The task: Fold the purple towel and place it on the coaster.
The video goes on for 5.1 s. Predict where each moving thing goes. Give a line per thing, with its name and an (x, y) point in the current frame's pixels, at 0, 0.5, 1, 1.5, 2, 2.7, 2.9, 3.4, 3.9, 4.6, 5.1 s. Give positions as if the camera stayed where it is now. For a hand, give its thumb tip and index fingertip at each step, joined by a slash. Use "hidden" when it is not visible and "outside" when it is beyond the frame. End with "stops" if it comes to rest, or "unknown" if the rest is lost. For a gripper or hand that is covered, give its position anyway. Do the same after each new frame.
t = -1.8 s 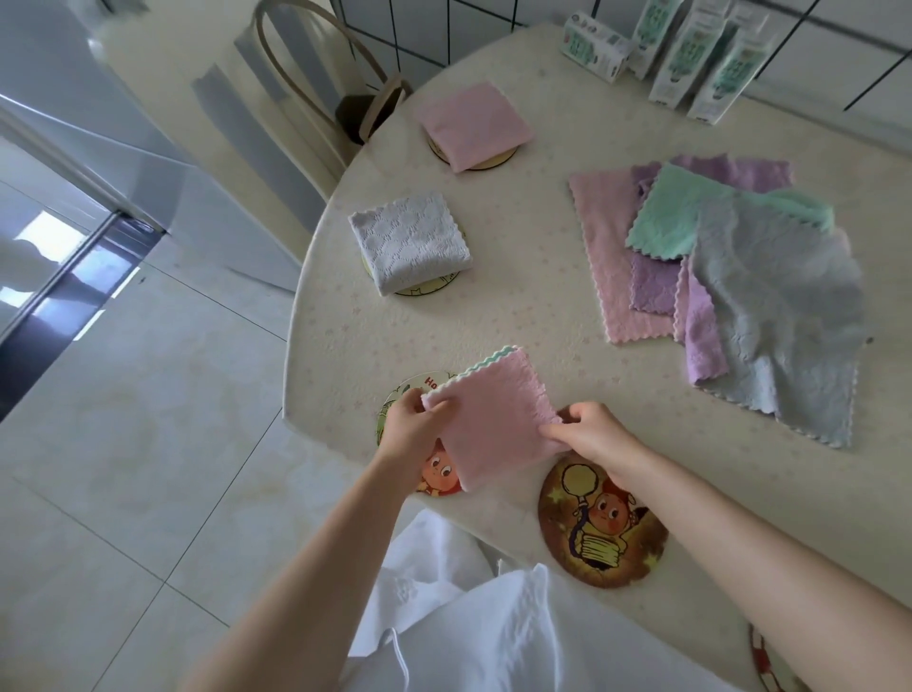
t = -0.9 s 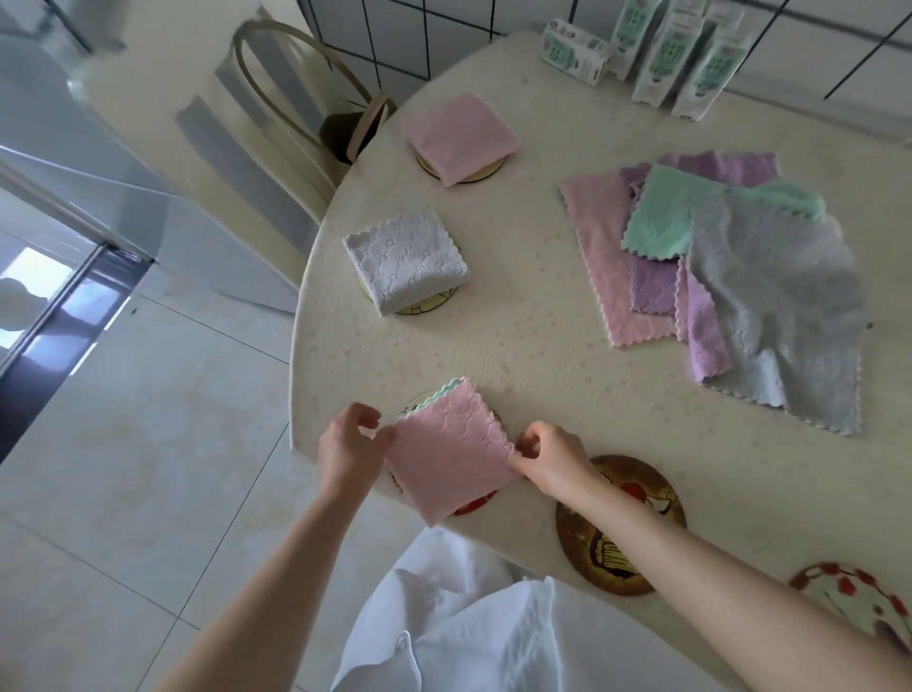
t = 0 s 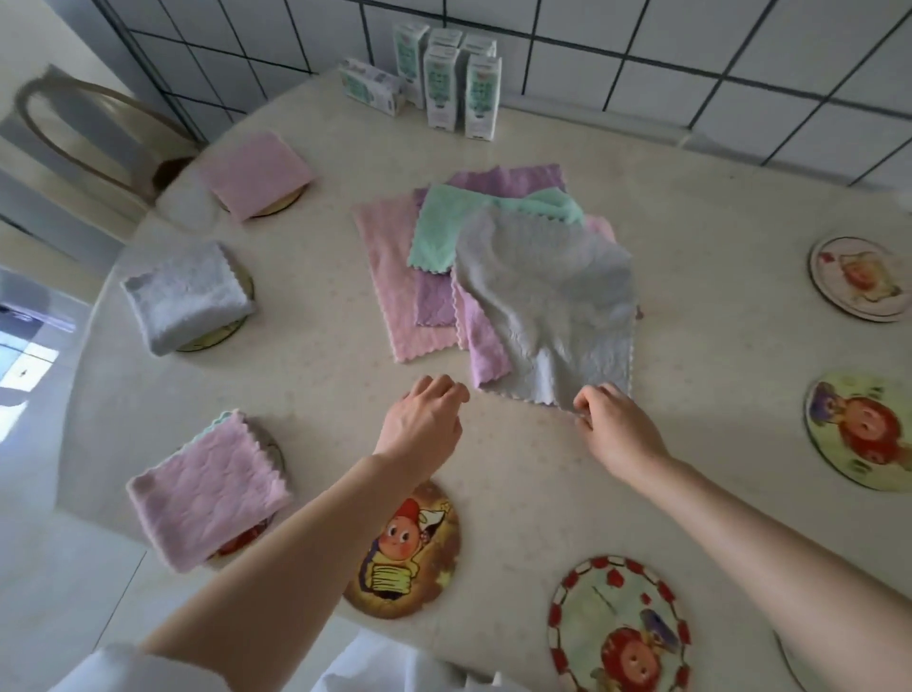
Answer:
purple and gray towel: (544, 304) (548, 306) (545, 284) (540, 243) (524, 317) (465, 545) (467, 538) (482, 497) (480, 487) stops
left hand: (451, 411)/(463, 393) (512, 396)/(538, 380) (476, 374)/(477, 357) (432, 220)/(441, 216) (380, 310)/(392, 297) (336, 616)/(343, 614) (336, 584)/(342, 573) (372, 446)/(380, 440) (375, 427)/(379, 426) (401, 477)/(409, 456) (418, 577)/(431, 528)
right hand: (581, 418)/(581, 410) (613, 436)/(610, 416) (623, 337)/(620, 336) (654, 220)/(658, 216) (686, 356)/(666, 338) (562, 677)/(555, 668) (565, 657)/(573, 657) (606, 496)/(599, 489) (595, 471)/(602, 473) (579, 508)/(583, 482) (572, 597)/(538, 549)

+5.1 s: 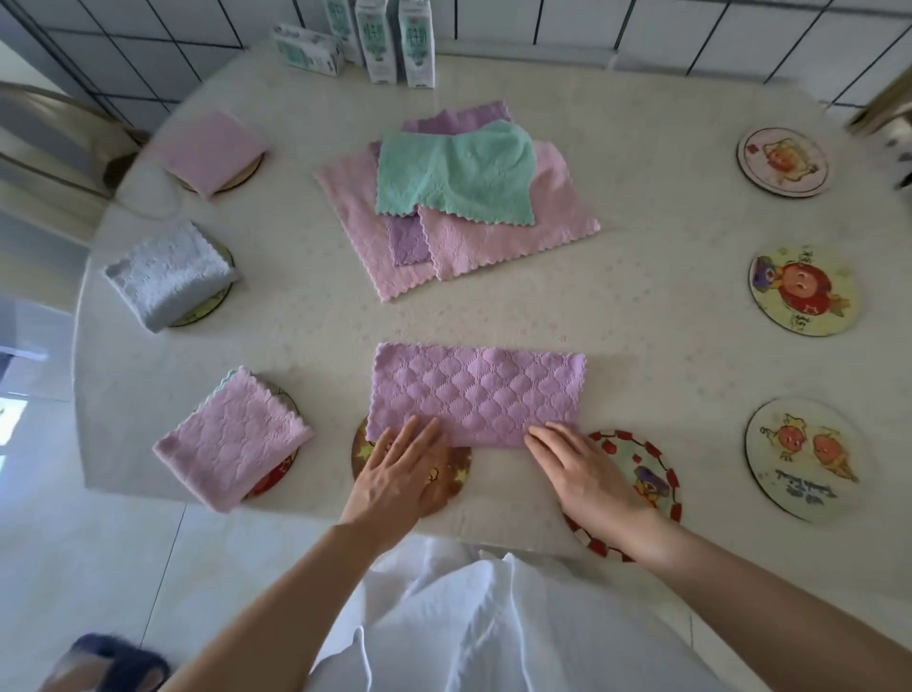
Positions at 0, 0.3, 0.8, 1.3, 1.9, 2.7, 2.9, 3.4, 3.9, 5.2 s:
purple and gray towel: (477, 395) (478, 395) (478, 394) (478, 419) (479, 476) (454, 436) (452, 437) (452, 433) (452, 432) (435, 437)
left hand: (436, 477)/(439, 438) (394, 478)/(393, 435) (396, 466)/(393, 424) (493, 508)/(498, 452) (479, 553)/(496, 521) (423, 445)/(426, 477) (422, 440)/(429, 465) (388, 416)/(385, 417) (441, 460)/(429, 423) (374, 421)/(361, 408)
right hand: (571, 466)/(536, 437) (591, 479)/(555, 442) (585, 460)/(555, 440) (543, 497)/(528, 491) (564, 489)/(508, 474) (494, 430)/(526, 438) (487, 424)/(518, 430) (471, 386)/(477, 384) (463, 396)/(484, 376) (487, 444)/(481, 439)

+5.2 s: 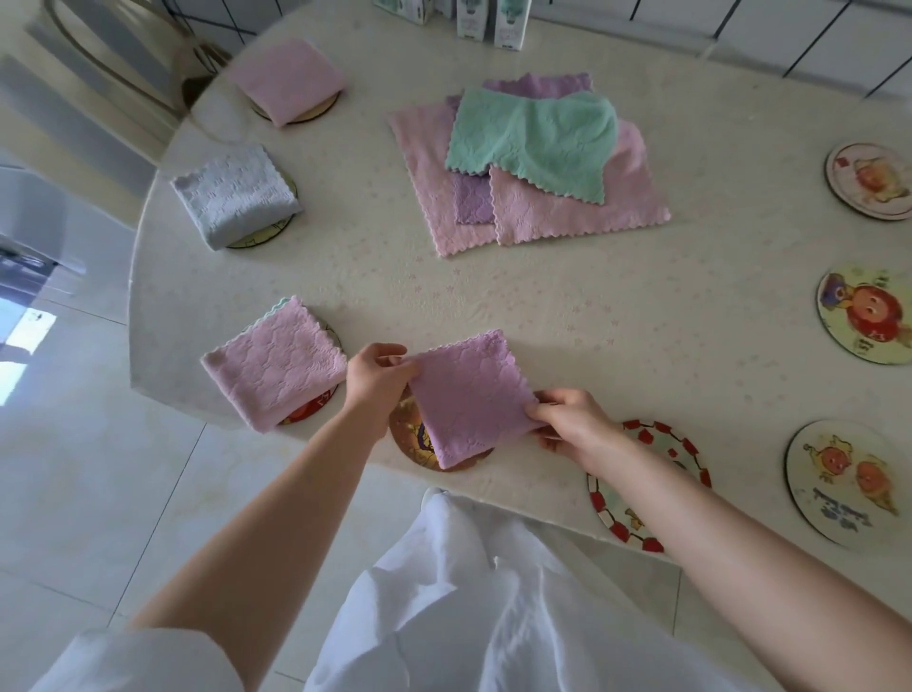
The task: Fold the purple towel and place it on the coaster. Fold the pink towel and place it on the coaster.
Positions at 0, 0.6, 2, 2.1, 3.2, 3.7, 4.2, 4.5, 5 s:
purple and gray towel: (472, 398) (447, 415) (439, 407) stops
pink and green towel: (533, 140) (533, 140) (537, 129) (538, 125) outside (642, 279) (654, 394) (671, 424) (675, 386)
left hand: (417, 369)/(406, 354) (380, 399)/(379, 388) (495, 175)/(499, 149) (499, 171)/(499, 147) outside (531, 314)/(550, 293) (529, 471)/(553, 446) (543, 509)/(567, 485) (556, 372)/(556, 368)
right hand: (525, 411)/(520, 405) (508, 419)/(515, 412) (581, 182)/(578, 187) (582, 168)/(581, 173) outside (751, 335)/(762, 313) (776, 500)/(744, 467) (776, 519)/(758, 500) (771, 374)/(774, 389)

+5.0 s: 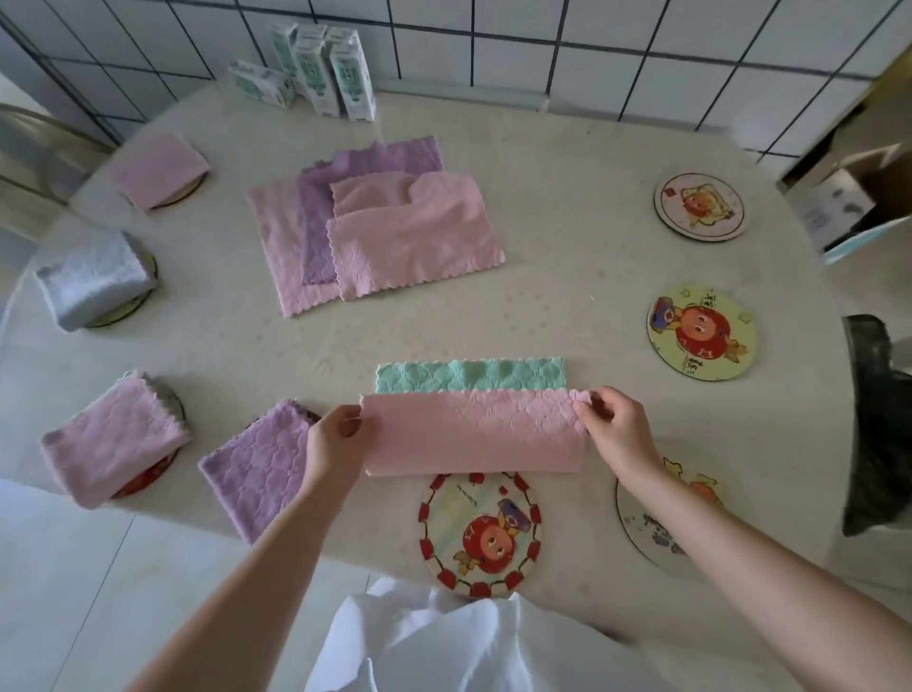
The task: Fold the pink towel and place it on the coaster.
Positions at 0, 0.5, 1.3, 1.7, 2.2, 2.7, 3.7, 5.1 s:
pink and green towel: (475, 425) (474, 411) (475, 409) (475, 409) (472, 400) (473, 409) (445, 423) (450, 405)
left hand: (371, 421)/(372, 417) (375, 378)/(376, 382) (371, 375)/(372, 384) (372, 370)/(373, 379) (472, 471)/(474, 423) (412, 497)/(407, 448) (467, 500)/(473, 465) (409, 395)/(422, 419)
right hand: (578, 403)/(580, 418) (561, 367)/(566, 380) (572, 361)/(576, 372) (568, 361)/(572, 370) (509, 438)/(493, 404) (592, 481)/(544, 444) (484, 480)/(475, 466) (472, 371)/(492, 383)

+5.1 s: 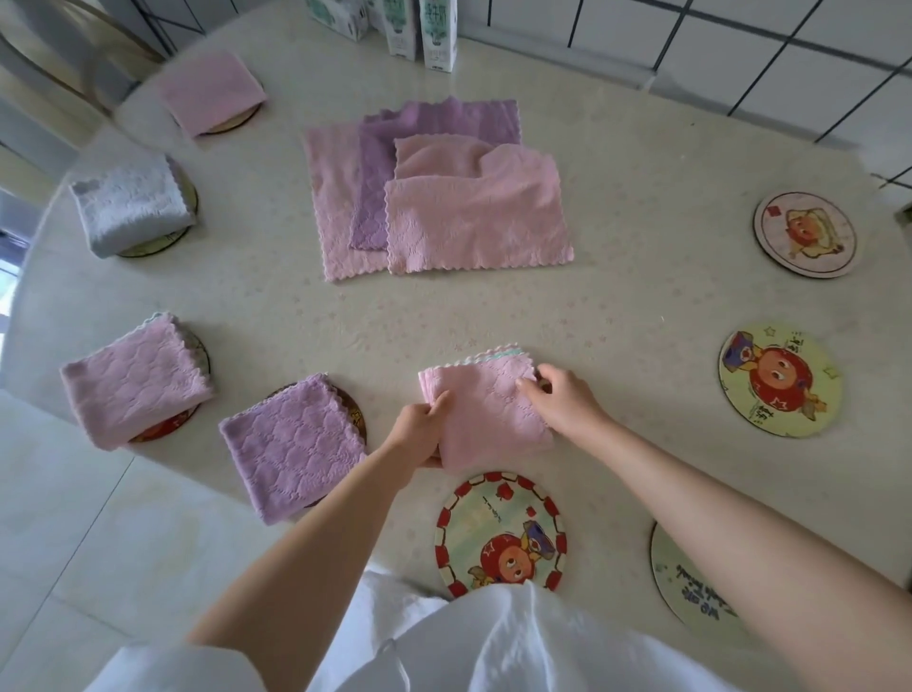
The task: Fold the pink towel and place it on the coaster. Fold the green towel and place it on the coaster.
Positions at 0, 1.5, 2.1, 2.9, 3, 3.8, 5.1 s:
pink and green towel: (486, 407) (480, 404) (498, 492) (503, 523) stops
pink and green towel: (477, 205) (477, 205) (477, 205) (477, 205) (477, 205) (472, 202) (515, 93)
left hand: (448, 392)/(457, 419) (421, 384)/(416, 365) (445, 487)/(442, 464) (418, 485)/(429, 467) (421, 451)/(429, 433) (409, 274)/(425, 253) (420, 3)/(429, 14)
right hand: (520, 380)/(541, 398) (525, 418)/(540, 429) (553, 491)/(556, 494) (583, 499)/(584, 479) (588, 462)/(584, 446) (582, 277)/(561, 257) (636, 38)/(622, 35)

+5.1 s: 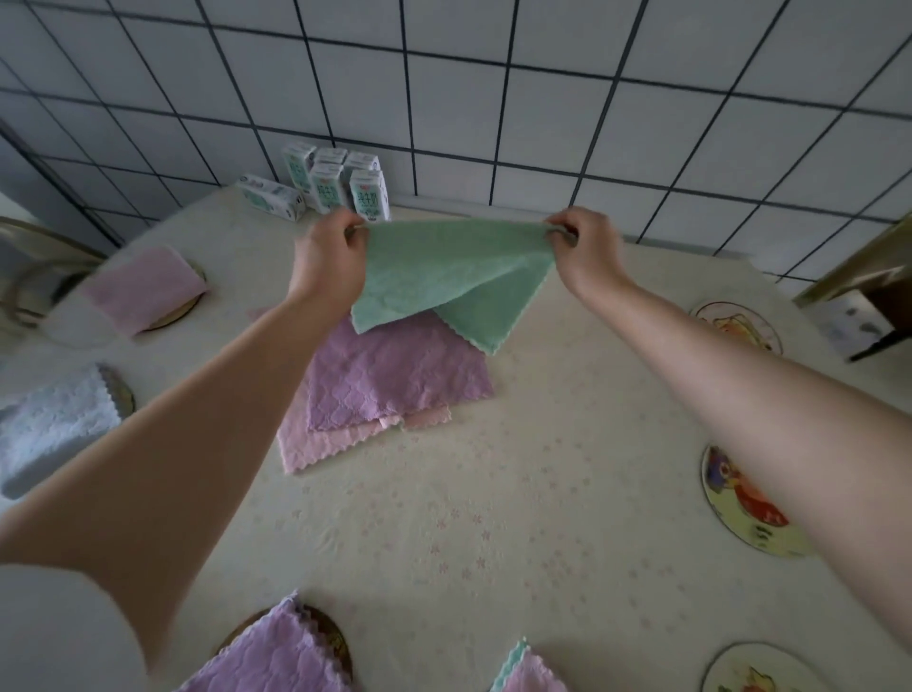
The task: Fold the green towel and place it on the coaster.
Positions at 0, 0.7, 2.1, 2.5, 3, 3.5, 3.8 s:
pink and green towel: (456, 275) (703, 428) (703, 576) (682, 552) (674, 546) (699, 556) (696, 561)
left hand: (357, 226)/(367, 229) (576, 458)/(593, 432) (574, 560)/(580, 585) (558, 523)/(563, 534) (558, 513)/(548, 517) (646, 625)/(643, 571) (676, 680)/(661, 606)
right hand: (556, 228)/(542, 224) (826, 429)/(812, 416) (796, 520)/(786, 505) (761, 490)/(755, 484) (743, 481)/(750, 484) (776, 613)/(733, 563) (810, 646)/(747, 596)

